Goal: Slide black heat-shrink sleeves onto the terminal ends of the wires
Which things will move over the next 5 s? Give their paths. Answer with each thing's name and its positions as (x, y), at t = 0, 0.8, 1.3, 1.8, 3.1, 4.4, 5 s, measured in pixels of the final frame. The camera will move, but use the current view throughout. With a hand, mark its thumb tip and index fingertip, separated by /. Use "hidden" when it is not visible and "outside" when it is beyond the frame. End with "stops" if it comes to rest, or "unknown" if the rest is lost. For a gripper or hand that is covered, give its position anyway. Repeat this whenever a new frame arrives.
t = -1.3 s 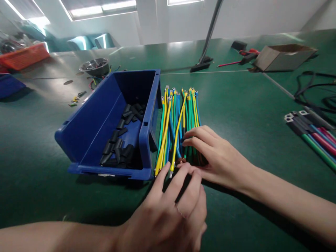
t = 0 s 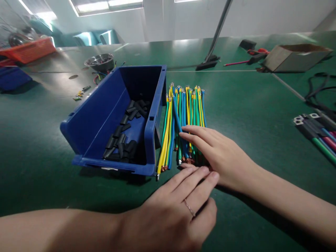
blue wire with ring terminal: (178, 126) (181, 128) (178, 124) (218, 120) (281, 115) (225, 171) (234, 174)
left hand: (205, 216)/(212, 201) (212, 220)/(212, 215) (212, 221)/(212, 212) (206, 207)/(209, 187) (196, 197)/(205, 183) (196, 169)/(200, 201) (207, 181)/(211, 211)
right hand: (185, 160)/(180, 136) (191, 156)/(183, 147) (190, 167)/(179, 143) (248, 124)/(238, 129) (238, 148)/(238, 142) (238, 173)/(231, 160) (245, 174)/(223, 158)

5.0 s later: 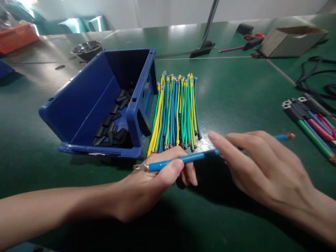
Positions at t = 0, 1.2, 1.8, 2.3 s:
blue wire with ring terminal: (216, 152) (228, 169) (232, 160) (238, 158)
left hand: (189, 157)/(193, 186) (194, 167)/(191, 211) (192, 145)/(182, 181) (198, 149)/(180, 186)

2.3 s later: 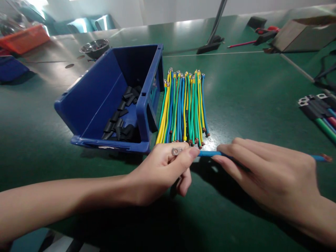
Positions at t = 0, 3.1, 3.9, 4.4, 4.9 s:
blue wire with ring terminal: (250, 155) (258, 148) (254, 152) (254, 151) (254, 149)
black heat-shrink sleeve: hidden (212, 186) (196, 178) (213, 215) (194, 173)
left hand: (207, 145)/(188, 181) (184, 187)/(209, 182) (184, 201)/(193, 184) (208, 222)/(212, 213) (198, 181)/(203, 176)
right hand: (216, 158)/(224, 161) (224, 146)/(219, 142) (222, 154)/(214, 149) (222, 154)/(215, 150) (225, 150)/(216, 147)

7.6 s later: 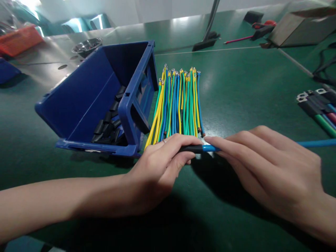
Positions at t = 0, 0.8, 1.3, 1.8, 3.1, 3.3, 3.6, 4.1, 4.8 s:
blue wire with ring terminal: (262, 146) (261, 159) (262, 158) (260, 156) (257, 164) (262, 157) (259, 156) (259, 164) (258, 165)
black heat-shrink sleeve: (191, 149) (192, 160) (199, 158) (196, 156) (197, 157) (199, 151) (199, 149) (203, 159) (202, 158)
left hand: (190, 152)/(204, 147) (196, 163)/(209, 157) (198, 165)/(207, 151) (192, 157)/(205, 147) (194, 155)/(179, 172) (189, 146)/(180, 170) (187, 144)/(180, 166) (191, 157)/(184, 176) (191, 156)/(183, 175)
right hand: (225, 149)/(209, 140) (222, 163)/(206, 152) (221, 158)/(211, 150) (221, 157)/(210, 147) (223, 163)/(208, 154) (217, 156)/(209, 148) (216, 155)/(207, 144) (213, 165)/(204, 152) (211, 166)/(205, 156)

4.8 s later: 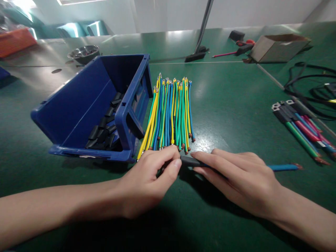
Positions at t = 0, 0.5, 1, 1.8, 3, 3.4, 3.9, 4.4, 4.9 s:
blue wire with ring terminal: (236, 166) (235, 167) (235, 167) (237, 167) (234, 163) (237, 164) (230, 160) stops
black heat-shrink sleeve: (192, 162) (191, 162) (190, 161) (194, 166) (197, 162) (198, 162) (188, 153) stops
left hand: (181, 159)/(174, 178) (180, 159)/(172, 179) (179, 158)/(172, 177) (184, 164)/(176, 183) (178, 156)/(173, 178) (179, 157)/(182, 178) (172, 145)/(173, 169) (177, 146)/(173, 165) (178, 147)/(174, 166)
right hand: (199, 169)/(195, 159) (200, 170)/(195, 163) (199, 170)/(197, 165) (199, 172)/(189, 152) (204, 165)/(195, 157) (201, 165)/(194, 156) (200, 164)/(197, 153) (204, 159)/(200, 156) (204, 158)/(200, 156)

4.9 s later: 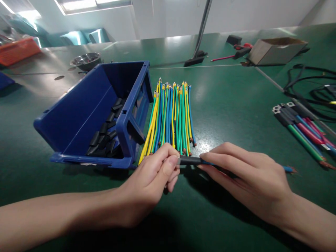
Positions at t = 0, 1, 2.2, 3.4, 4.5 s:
blue wire with ring terminal: (233, 165) (235, 164) (229, 166) (223, 158) (236, 166)
black heat-shrink sleeve: (190, 161) (195, 163) (183, 172) (183, 158) (195, 163)
left hand: (179, 153)/(176, 173) (181, 161)/(181, 177) (171, 168)/(174, 194) (170, 152)/(171, 179) (181, 160)/(183, 181)
right hand: (206, 164)/(201, 162) (204, 168)/(199, 159) (222, 171)/(203, 160) (213, 149)/(226, 169) (203, 167)/(198, 162)

